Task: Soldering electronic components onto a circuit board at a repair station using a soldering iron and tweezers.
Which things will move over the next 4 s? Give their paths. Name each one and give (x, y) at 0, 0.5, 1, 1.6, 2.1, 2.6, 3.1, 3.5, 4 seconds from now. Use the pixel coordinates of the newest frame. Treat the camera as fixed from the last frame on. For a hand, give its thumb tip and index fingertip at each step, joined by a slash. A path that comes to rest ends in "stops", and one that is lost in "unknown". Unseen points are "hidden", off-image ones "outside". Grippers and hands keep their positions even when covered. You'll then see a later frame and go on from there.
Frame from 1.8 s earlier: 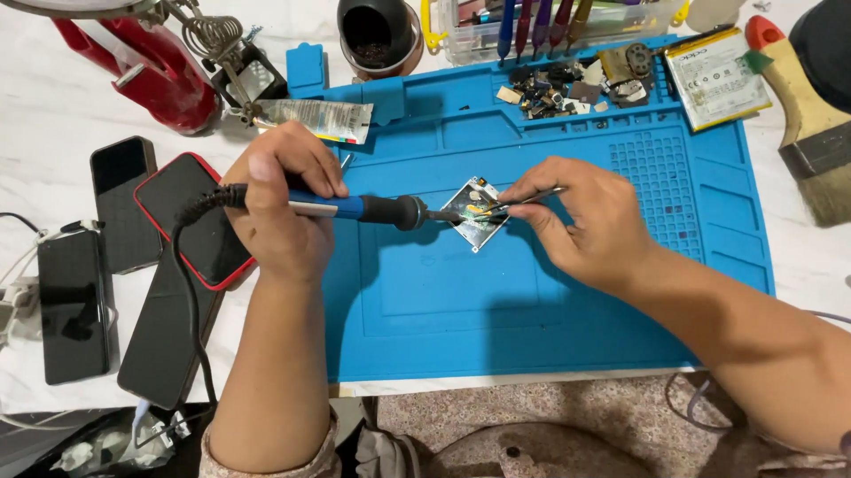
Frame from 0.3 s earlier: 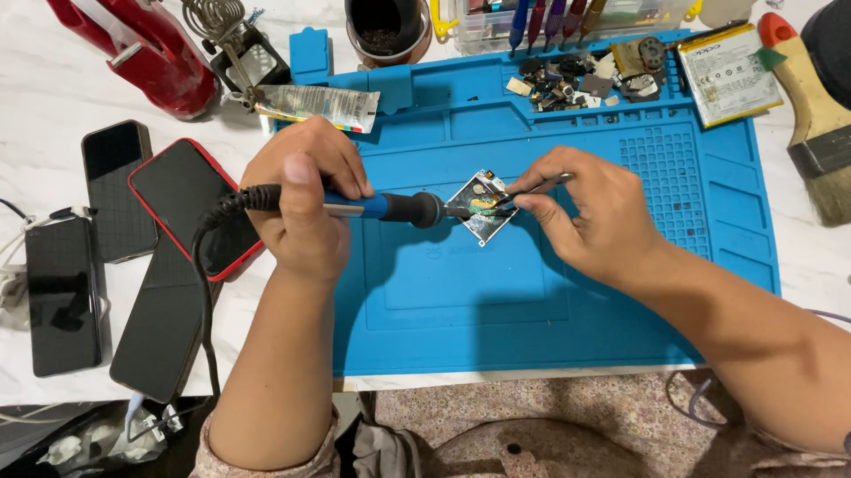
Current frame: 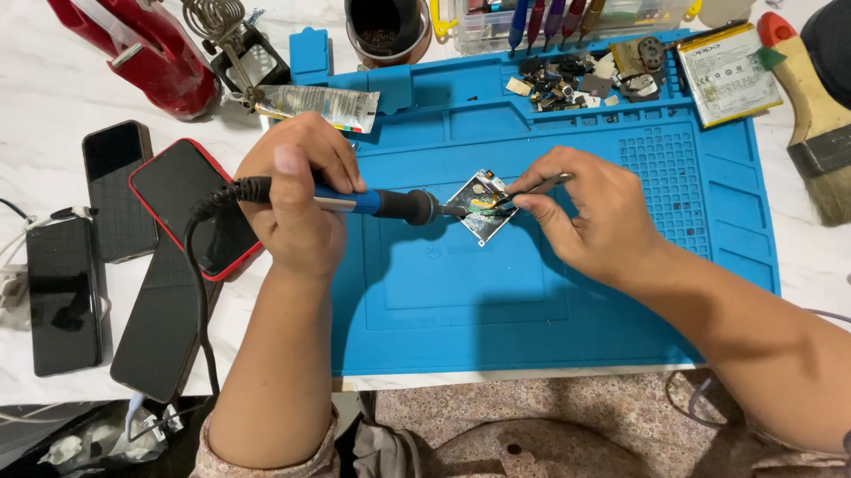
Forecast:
blue and black soldering iron: (378, 203) (384, 203) (386, 204) (361, 200) (364, 198) (363, 192) (372, 194) stops
left hand: (282, 146)/(344, 195) (294, 147)/(352, 195) (297, 147)/(354, 195) (252, 139)/(325, 186) (251, 128)/(325, 180) (260, 115)/(332, 170) (275, 120)/(343, 176) (281, 121)/(348, 177) (275, 114)/(340, 168)

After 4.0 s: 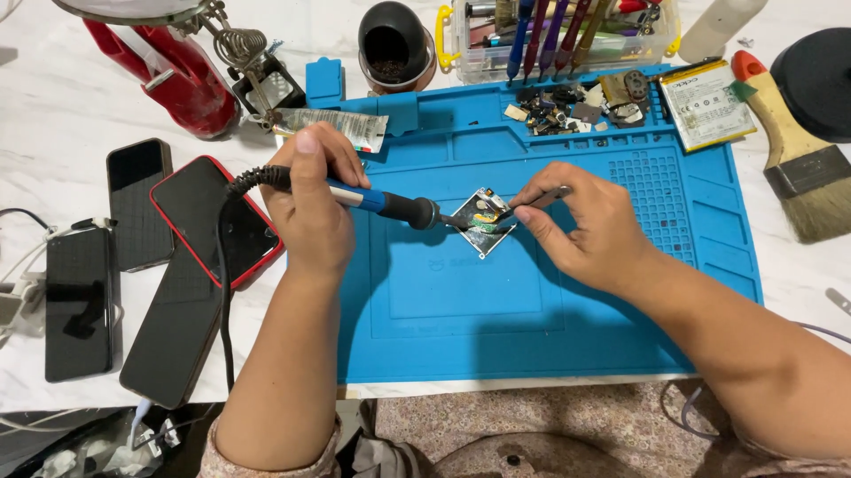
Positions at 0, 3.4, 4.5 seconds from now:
blue and black soldering iron: (383, 203) (368, 146) (345, 140)
metal tweezers: (532, 203) (609, 197) (557, 159)
left hand: (302, 131)/(356, 181) (266, 132)/(329, 116) (230, 106)/(301, 125)
right hand: (517, 201)/(528, 197) outside (562, 168)/(569, 165)

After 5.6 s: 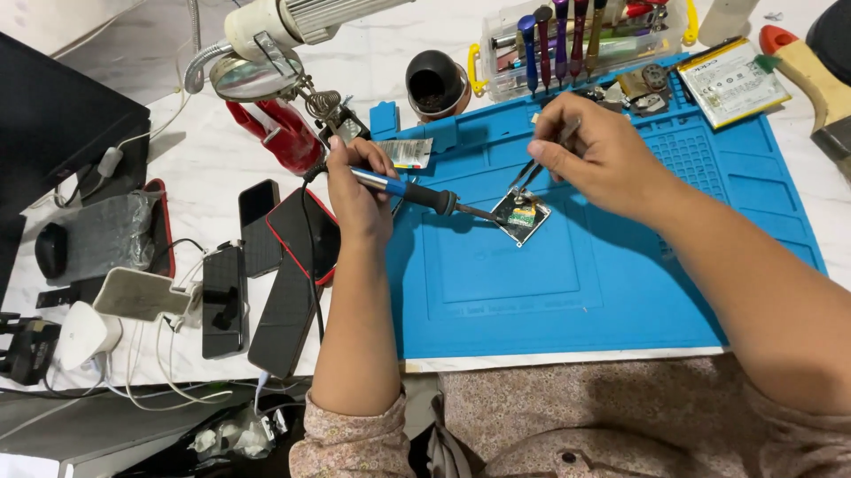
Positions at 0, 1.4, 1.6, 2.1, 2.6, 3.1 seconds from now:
right hand: (537, 142)/(540, 143) (520, 173)/(535, 171) stops

